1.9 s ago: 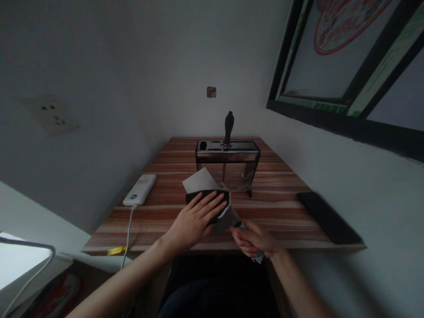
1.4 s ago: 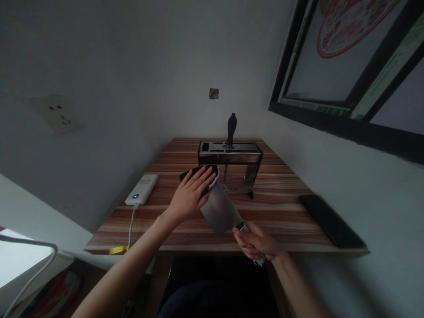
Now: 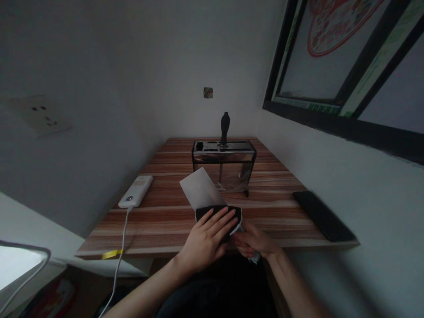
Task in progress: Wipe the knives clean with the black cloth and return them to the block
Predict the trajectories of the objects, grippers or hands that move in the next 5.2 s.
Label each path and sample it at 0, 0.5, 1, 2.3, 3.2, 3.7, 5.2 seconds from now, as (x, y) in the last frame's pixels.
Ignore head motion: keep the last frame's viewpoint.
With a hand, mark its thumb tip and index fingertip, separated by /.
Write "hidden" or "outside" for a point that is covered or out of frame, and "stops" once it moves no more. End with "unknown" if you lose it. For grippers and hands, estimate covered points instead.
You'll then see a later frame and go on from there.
black cloth with white edge: (219, 220) (202, 190) (195, 174) (224, 225) (197, 179) (199, 185) (209, 201)
left hand: (225, 239)/(238, 220) (208, 206)/(219, 189) (202, 187)/(209, 170) (225, 245)/(240, 225) (203, 192)/(210, 176) (206, 197)/(213, 179) (213, 216)/(225, 199)

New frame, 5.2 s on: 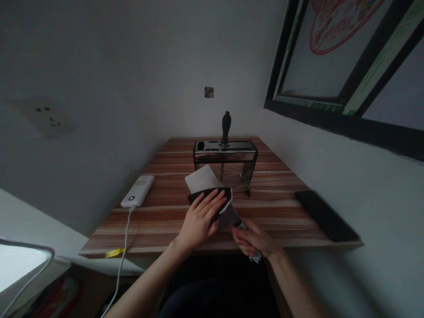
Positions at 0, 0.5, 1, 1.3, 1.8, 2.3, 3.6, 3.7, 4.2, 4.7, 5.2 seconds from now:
black cloth with white edge: (211, 201) (198, 171) (210, 187) (224, 216) (224, 216) (204, 180) (229, 224) (230, 224) (217, 198) (204, 171) (212, 186)
left hand: (214, 216)/(226, 199) (204, 184)/(212, 167) (217, 203)/(226, 185) (230, 235)/(242, 217) (229, 233)/(241, 216) (210, 193)/(219, 178) (235, 244)/(247, 225) (236, 244)/(248, 225) (223, 215)/(234, 197) (211, 180)/(219, 165) (219, 201)/(229, 185)
right hand: (233, 230)/(236, 235) (232, 237)/(234, 236) (231, 229)/(234, 233) (231, 234)/(233, 229) (231, 231)/(231, 226) (229, 231)/(233, 234) (234, 233)/(233, 227) (235, 234)/(232, 225) (232, 233)/(234, 235) stops

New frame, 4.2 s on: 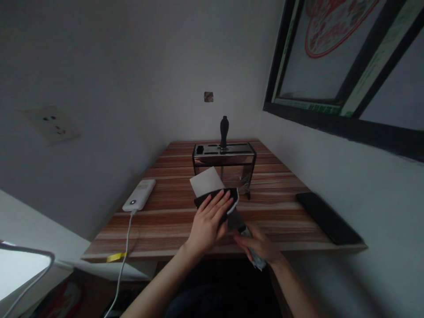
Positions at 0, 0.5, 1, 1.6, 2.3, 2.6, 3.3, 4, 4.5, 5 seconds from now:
black cloth with white edge: (217, 201) (203, 174) (212, 190) (230, 229) (221, 207) (206, 180) (217, 199) (232, 228) (219, 201) (207, 172)
left hand: (223, 218)/(233, 200) (210, 183)/(218, 168) (218, 204)/(228, 187) (233, 249)/(247, 229) (226, 224)/(237, 206) (211, 192)/(220, 177) (223, 215)/(234, 197) (237, 248)/(251, 230) (222, 216)/(234, 199) (212, 184)/(221, 169)

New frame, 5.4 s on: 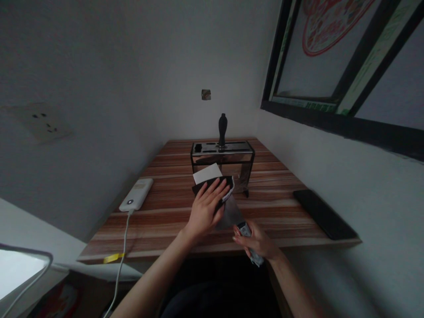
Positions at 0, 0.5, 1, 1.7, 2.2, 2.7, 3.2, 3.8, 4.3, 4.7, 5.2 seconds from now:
black cloth with white edge: (214, 190) (232, 226) (227, 220) (202, 173) (210, 184) (231, 226) (229, 224) (206, 175) (207, 176) (221, 202) (232, 224)
left hand: (220, 204)/(230, 187) (236, 244)/(250, 227) (232, 236)/(244, 219) (207, 185)/(216, 170) (217, 198)/(226, 182) (235, 244)/(247, 227) (233, 241)/(246, 224) (210, 188)/(220, 173) (215, 189)/(223, 173) (228, 218)/(239, 201) (238, 243)/(249, 225)
right hand: (232, 238)/(238, 236) (234, 239)/(232, 226) (233, 240)/(235, 233) (231, 240)/(238, 238) (232, 239)/(239, 237) (233, 240)/(232, 229) (233, 239)/(232, 232) (232, 240)/(239, 237) (232, 239)/(239, 237) (233, 237)/(240, 234) (236, 239)/(235, 228)

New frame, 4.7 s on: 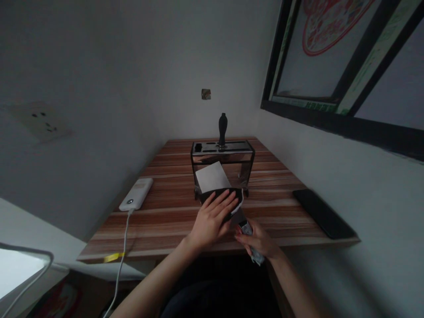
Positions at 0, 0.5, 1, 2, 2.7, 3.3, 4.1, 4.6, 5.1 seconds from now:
steel cleaver: (223, 201) (222, 200) (218, 207) (224, 202) (272, 204) (228, 205) (234, 195) (262, 197) (271, 208)
black cloth with white edge: (221, 201) (232, 223) (211, 194) (184, 181) (226, 218) stops
left hand: (228, 218)/(239, 200) (238, 243)/(249, 224) (215, 209)/(227, 192) (183, 186)/(188, 178) (240, 232)/(241, 214) (245, 288)/(249, 249) (226, 262)/(221, 234) (231, 271)/(236, 248) (229, 230)/(233, 213)
right hand: (233, 236)/(240, 233) (236, 238)/(235, 227) (232, 243)/(238, 240) (240, 245)/(247, 242) (301, 241)/(284, 261) (239, 265)/(234, 244) (215, 254)/(216, 236) (246, 249)/(241, 242) (274, 255)/(283, 247)

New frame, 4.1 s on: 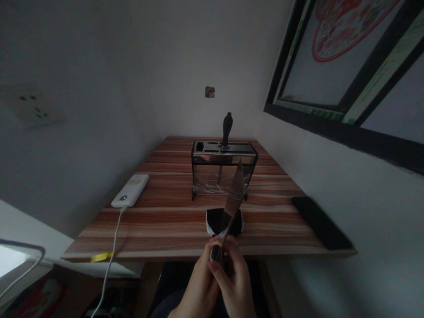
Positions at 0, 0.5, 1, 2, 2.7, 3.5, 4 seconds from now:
steel cleaver: (233, 199) (263, 203) (270, 215) (222, 201) (207, 199) stops
black cloth with white edge: (223, 222) (223, 222) (226, 222) (189, 224) (229, 227) (229, 211) (228, 210)
left hand: (221, 269)/(218, 239) (226, 279)/(232, 254) (226, 234)/(231, 216) (185, 222)/(187, 218) (226, 240)/(243, 220) (239, 234)/(244, 209) (238, 227)/(246, 206)
right hand: (212, 261)/(212, 242) (243, 257)/(238, 248) (272, 264)/(280, 256) (239, 229)/(248, 229) (240, 231)/(235, 231) (244, 230)/(238, 233) (243, 230)/(237, 230)

